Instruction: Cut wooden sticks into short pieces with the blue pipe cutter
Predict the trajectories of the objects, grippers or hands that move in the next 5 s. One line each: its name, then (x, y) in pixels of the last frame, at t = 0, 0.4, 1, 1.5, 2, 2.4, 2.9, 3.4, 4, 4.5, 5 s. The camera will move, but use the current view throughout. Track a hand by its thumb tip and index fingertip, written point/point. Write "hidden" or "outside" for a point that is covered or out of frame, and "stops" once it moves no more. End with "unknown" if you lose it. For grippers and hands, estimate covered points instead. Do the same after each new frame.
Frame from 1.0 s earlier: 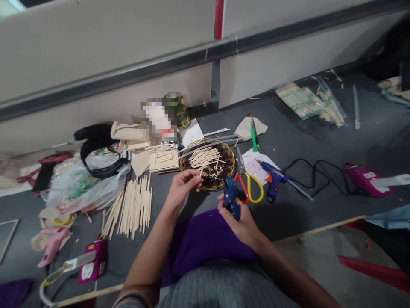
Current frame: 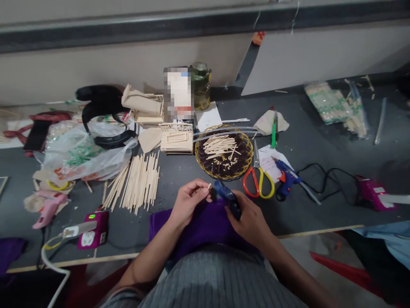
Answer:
blue pipe cutter: (226, 197) (219, 200) (218, 201) (218, 198) (218, 190) (217, 188) (218, 200) (216, 205) (217, 202) (216, 192) (218, 188)
left hand: (210, 188)/(210, 188) (214, 196)/(216, 196) (212, 195)/(217, 199) (213, 191)/(218, 196) (215, 181)/(217, 187) (217, 182)/(218, 183) (212, 194)/(212, 195) (213, 203)/(215, 212) (216, 197)/(216, 209) (217, 182)/(215, 192) (219, 176)/(217, 184)
right hand: (229, 207)/(226, 196) (227, 211)/(224, 193) (226, 212)/(222, 196) (225, 207)/(226, 206) (223, 200)/(225, 200) (221, 198)/(223, 197) (225, 214)/(223, 203) (224, 218)/(221, 203) (224, 214)/(222, 206) (220, 203)/(222, 200) (222, 198)/(223, 196)

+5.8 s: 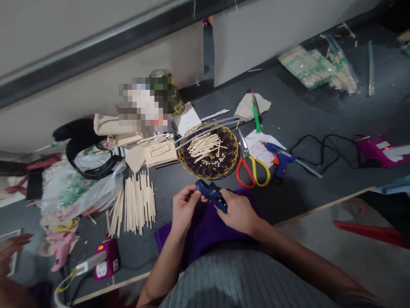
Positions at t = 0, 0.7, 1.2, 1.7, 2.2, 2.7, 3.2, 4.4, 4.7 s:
blue pipe cutter: (211, 194) (212, 205) (212, 206) (213, 201) (214, 189) (213, 187) (213, 200) (211, 206) (211, 206)
left hand: (203, 190)/(202, 190) (205, 210)/(208, 217) (206, 208)/(208, 215) (206, 201)/(207, 208) (207, 180)/(207, 184) (207, 180)/(207, 181) (203, 195)/(204, 197) (203, 207)/(205, 218) (201, 206)/(204, 217)
right hand: (219, 205)/(219, 201) (223, 217)/(218, 203) (223, 217)/(218, 204) (223, 212)/(220, 204) (218, 198)/(220, 196) (218, 197)/(220, 195) (222, 211)/(219, 201) (221, 217)/(215, 203) (221, 217)/(215, 204)

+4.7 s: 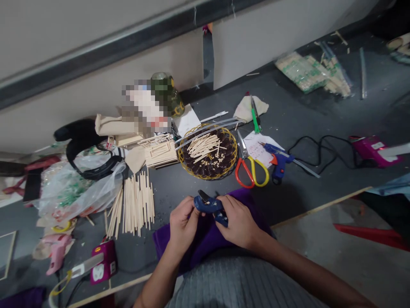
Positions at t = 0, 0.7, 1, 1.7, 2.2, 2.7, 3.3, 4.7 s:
blue pipe cutter: (211, 205) (212, 205) (212, 206) (213, 201) (213, 188) (226, 181) (230, 182) (212, 213)
thin wooden stick: hidden hidden hidden hidden hidden (203, 185) (215, 202) hidden
left hand: (200, 204)/(204, 216) (203, 202)/(205, 209) (204, 204)/(205, 214) (205, 193)/(207, 205) (204, 176)/(205, 185) (203, 181)/(204, 193) (210, 202)/(214, 199) (200, 200)/(202, 198)
right hand: (220, 217)/(215, 204) (220, 215)/(216, 206) (222, 217)/(215, 203) (221, 210)/(219, 204) (216, 195)/(218, 195) (219, 191)/(220, 195) (215, 198)/(217, 204) (213, 238)/(204, 228)

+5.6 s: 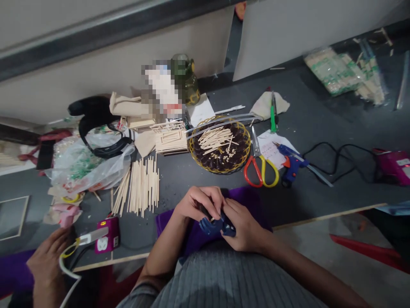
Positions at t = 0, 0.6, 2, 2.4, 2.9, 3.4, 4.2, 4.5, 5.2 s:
blue pipe cutter: (217, 225) (222, 212) (216, 195) (218, 186) (243, 184) (249, 186) stops
left hand: (206, 223)/(214, 219) (215, 208)/(221, 204) (209, 190)/(213, 186) (207, 173)/(207, 174) (189, 161)/(211, 158) (205, 132)/(228, 133) (219, 138)/(218, 140) (211, 136)/(209, 138) (218, 133)/(215, 136)
right hand: (222, 227)/(214, 215) (221, 218)/(221, 215) (212, 203)/(219, 206) (211, 200)/(214, 206) (231, 202)/(227, 201) (234, 200)/(232, 198) stops

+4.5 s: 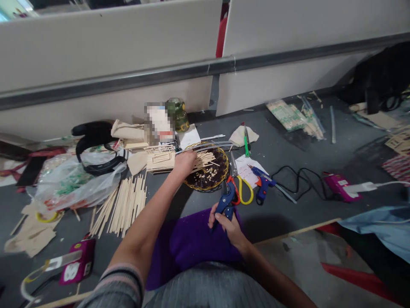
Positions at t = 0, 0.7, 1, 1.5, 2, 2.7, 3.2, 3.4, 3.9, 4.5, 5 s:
blue pipe cutter: (226, 201) (226, 200) (226, 201) (226, 200) (226, 201) (226, 202) (225, 202) (226, 202) (222, 205) (207, 205) (202, 208)
thin wooden stick: hidden hidden hidden (213, 152) (185, 154) hidden hidden hidden hidden hidden hidden
thin wooden stick: hidden hidden hidden hidden hidden hidden hidden hidden (188, 169) (190, 193) hidden
left hand: (197, 158)/(196, 160) (203, 156)/(201, 158) (209, 160)/(208, 163) (211, 154)/(212, 157) (192, 154)/(190, 153) (192, 161)/(194, 164) (208, 162)/(204, 164) (206, 160)/(204, 163) (190, 172)/(190, 171) (188, 193)/(191, 194) (194, 201)/(194, 205)
right hand: (215, 213)/(213, 212) (215, 213)/(213, 211) (215, 213)/(213, 211) (215, 213)/(213, 211) (215, 213)/(213, 211) (214, 213)/(213, 212) (214, 213)/(212, 211) (214, 213)/(213, 212) (211, 217)/(211, 215) (208, 215)/(206, 202) (209, 217)/(204, 202)

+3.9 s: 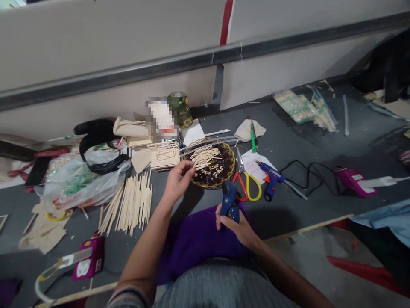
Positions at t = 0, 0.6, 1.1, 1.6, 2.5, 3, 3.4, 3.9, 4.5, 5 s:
blue pipe cutter: (230, 203) (214, 202) (209, 205) (208, 205) (210, 199) (210, 194) (211, 192) (211, 193) (212, 199) (215, 197)
thin wooden stick: (193, 166) (196, 190) hidden hidden hidden hidden hidden hidden hidden hidden
left hand: (195, 169)/(195, 168) (194, 191)/(197, 192) (201, 199)/(201, 204) (201, 200)/(201, 205) (203, 191)/(204, 196) (203, 183)/(205, 187) (204, 182)/(205, 187) (205, 185)/(205, 189) (206, 193)/(208, 198) (210, 191)/(212, 195)
right hand: (219, 214)/(218, 213) (215, 212)/(212, 200) (216, 214)/(211, 199) (215, 216)/(211, 200) (214, 206)/(213, 199) (212, 201)/(214, 199) (214, 200)/(215, 200) (215, 202)/(215, 200) (217, 209)/(214, 203) (218, 208)/(215, 199)

